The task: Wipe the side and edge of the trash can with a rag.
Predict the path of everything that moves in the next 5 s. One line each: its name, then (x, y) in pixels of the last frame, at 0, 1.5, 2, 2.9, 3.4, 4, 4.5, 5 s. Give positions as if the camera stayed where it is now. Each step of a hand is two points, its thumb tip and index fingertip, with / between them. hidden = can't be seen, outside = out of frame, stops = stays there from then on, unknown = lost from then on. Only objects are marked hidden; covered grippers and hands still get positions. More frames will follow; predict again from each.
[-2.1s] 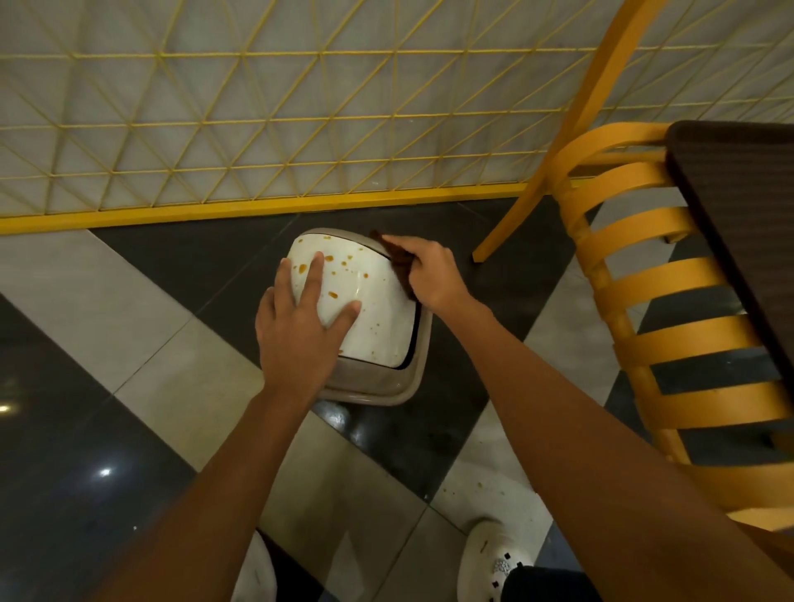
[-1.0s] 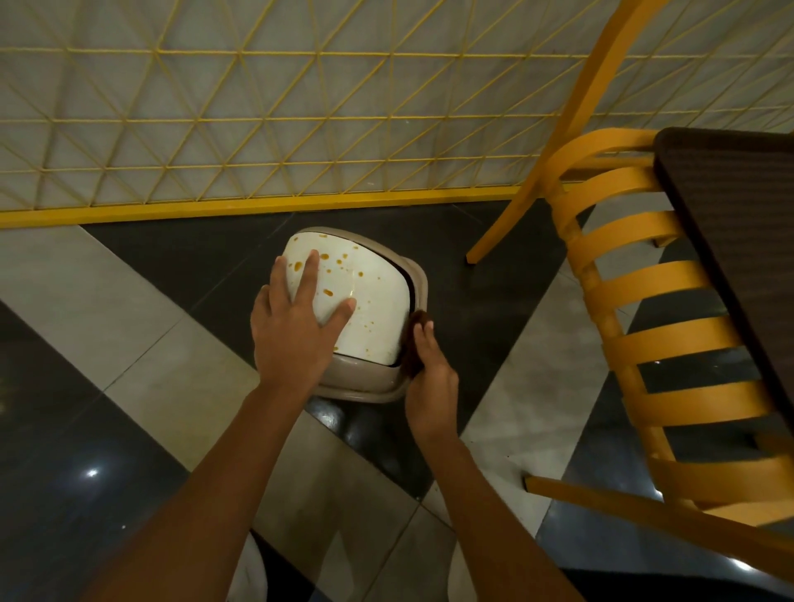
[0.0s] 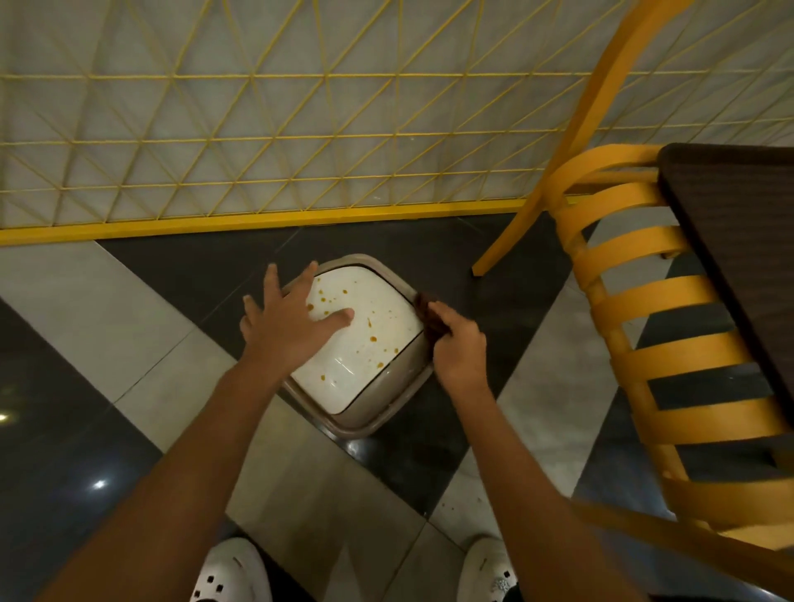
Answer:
small beige trash can with white spotted swing lid: (350, 344) (337, 359) stops
dark brown rag: (429, 318) (426, 329) (425, 352) (417, 312) (414, 306) (424, 355) (424, 349) (421, 361)
left hand: (352, 304)/(309, 253) (335, 339)/(281, 291) stops
right hand: (450, 336)/(436, 299) (434, 338)/(423, 312) (428, 361)/(424, 346) (436, 327)/(418, 296) (434, 319)/(413, 288) (427, 372)/(418, 350) (431, 359)/(425, 334) (421, 371)/(417, 348)

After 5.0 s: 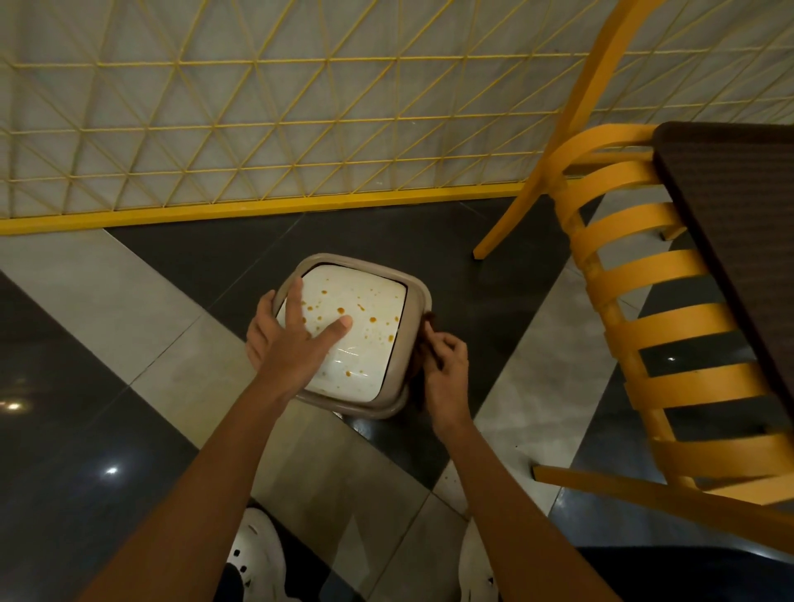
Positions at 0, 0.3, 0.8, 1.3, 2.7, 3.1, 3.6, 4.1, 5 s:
dark brown rag: (424, 338) (420, 356) (423, 339) (422, 347) (416, 366) (427, 316) (422, 349) (421, 348) (424, 293)
right hand: (424, 347)/(420, 325) (417, 371)/(415, 348) (422, 339)/(427, 323) (415, 359)/(416, 346) (414, 381)/(416, 357) (429, 319)/(429, 299) (421, 356)/(422, 334) (422, 355)/(421, 336) (428, 277)/(418, 265)

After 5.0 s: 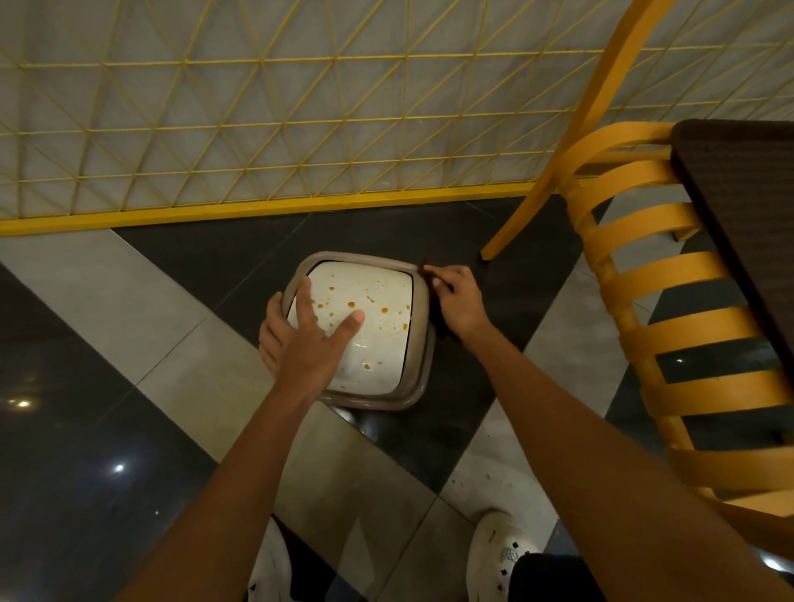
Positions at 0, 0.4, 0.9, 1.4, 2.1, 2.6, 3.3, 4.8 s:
dark brown rag: (433, 295) (427, 288) (427, 298) (427, 308) (433, 311) (434, 321) (420, 327) (424, 385)
right hand: (436, 279)/(426, 267) (434, 281)/(419, 269) (434, 284)/(420, 270) (433, 294)/(422, 277) (439, 298)/(432, 280) (435, 308)/(430, 289) (424, 343)/(419, 314) (432, 365)/(432, 343)

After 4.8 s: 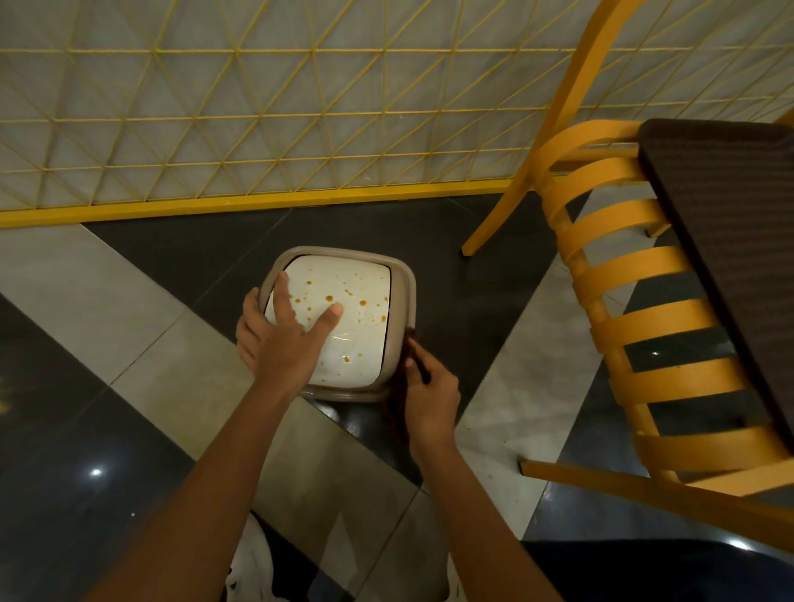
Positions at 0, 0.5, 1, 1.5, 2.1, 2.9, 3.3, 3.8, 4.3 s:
small beige trash can with white spotted swing lid: (335, 323) (336, 323) (336, 323) (336, 323) (335, 319) (336, 319) (336, 320) (338, 319) (316, 311)
dark brown rag: (402, 379) (400, 381) (406, 355) (399, 304) (412, 310) (412, 302) (409, 308) (388, 411) (394, 268)
left hand: (333, 302)/(276, 269) (334, 302)/(277, 269) (334, 302)/(277, 269) (334, 302)/(277, 269) (335, 299)/(278, 268) (336, 299)/(279, 267) (335, 299)/(278, 268) (337, 299)/(278, 268) (321, 314)/(259, 308)
right hand: (410, 359)/(410, 337) (410, 364)/(411, 342) (416, 333)/(414, 314) (403, 303)/(407, 284) (417, 284)/(416, 272) (416, 283)/(413, 269) (414, 293)/(411, 275) (403, 381)/(409, 358) (400, 269)/(395, 250)

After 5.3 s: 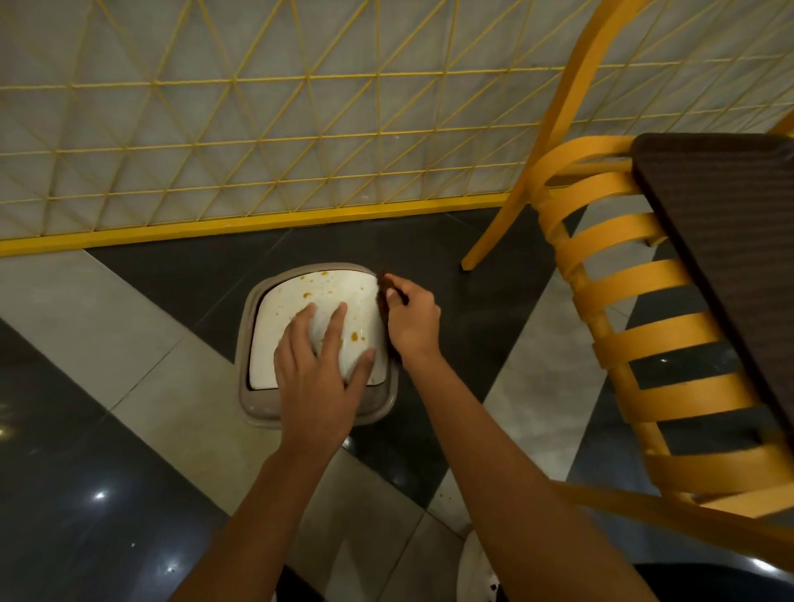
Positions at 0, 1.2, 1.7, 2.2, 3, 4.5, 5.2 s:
dark brown rag: (386, 295) (391, 310) (392, 323) (391, 323) (392, 314) (390, 388) (395, 322)
right hand: (392, 289)/(388, 274) (397, 303)/(388, 289) (397, 319)/(390, 304) (398, 315)/(391, 300) (397, 309)/(392, 290) (401, 385)/(397, 358) (402, 316)/(389, 299)

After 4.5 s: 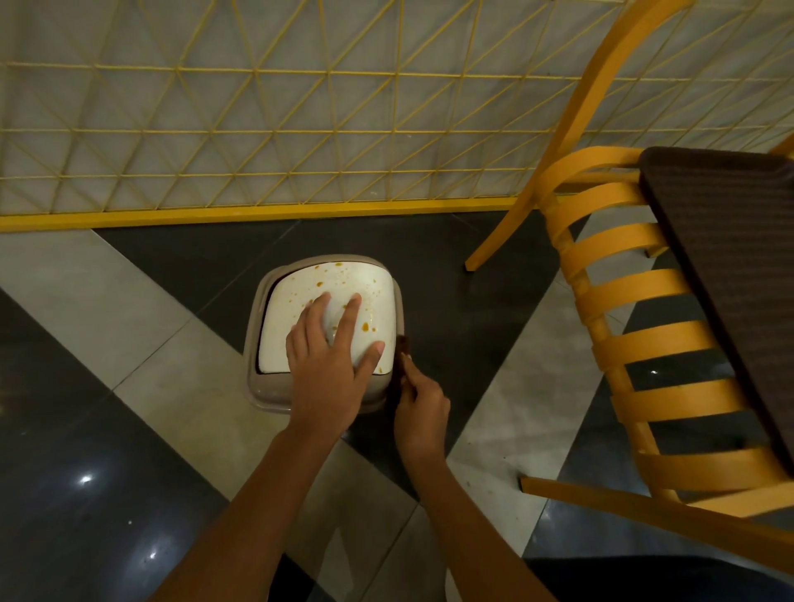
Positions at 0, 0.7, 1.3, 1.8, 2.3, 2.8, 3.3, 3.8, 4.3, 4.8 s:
dark brown rag: (396, 379) (402, 316) (401, 339) (401, 298) (402, 320) (397, 373) (399, 342) (399, 329) (398, 344) (391, 318)
right hand: (406, 377)/(403, 350) (410, 310)/(398, 293) (408, 344)/(403, 319) (410, 294)/(397, 275) (409, 326)/(400, 301) (408, 375)/(403, 351) (407, 340)/(398, 317) (407, 323)/(396, 303) (407, 349)/(400, 323) (405, 332)/(396, 299)

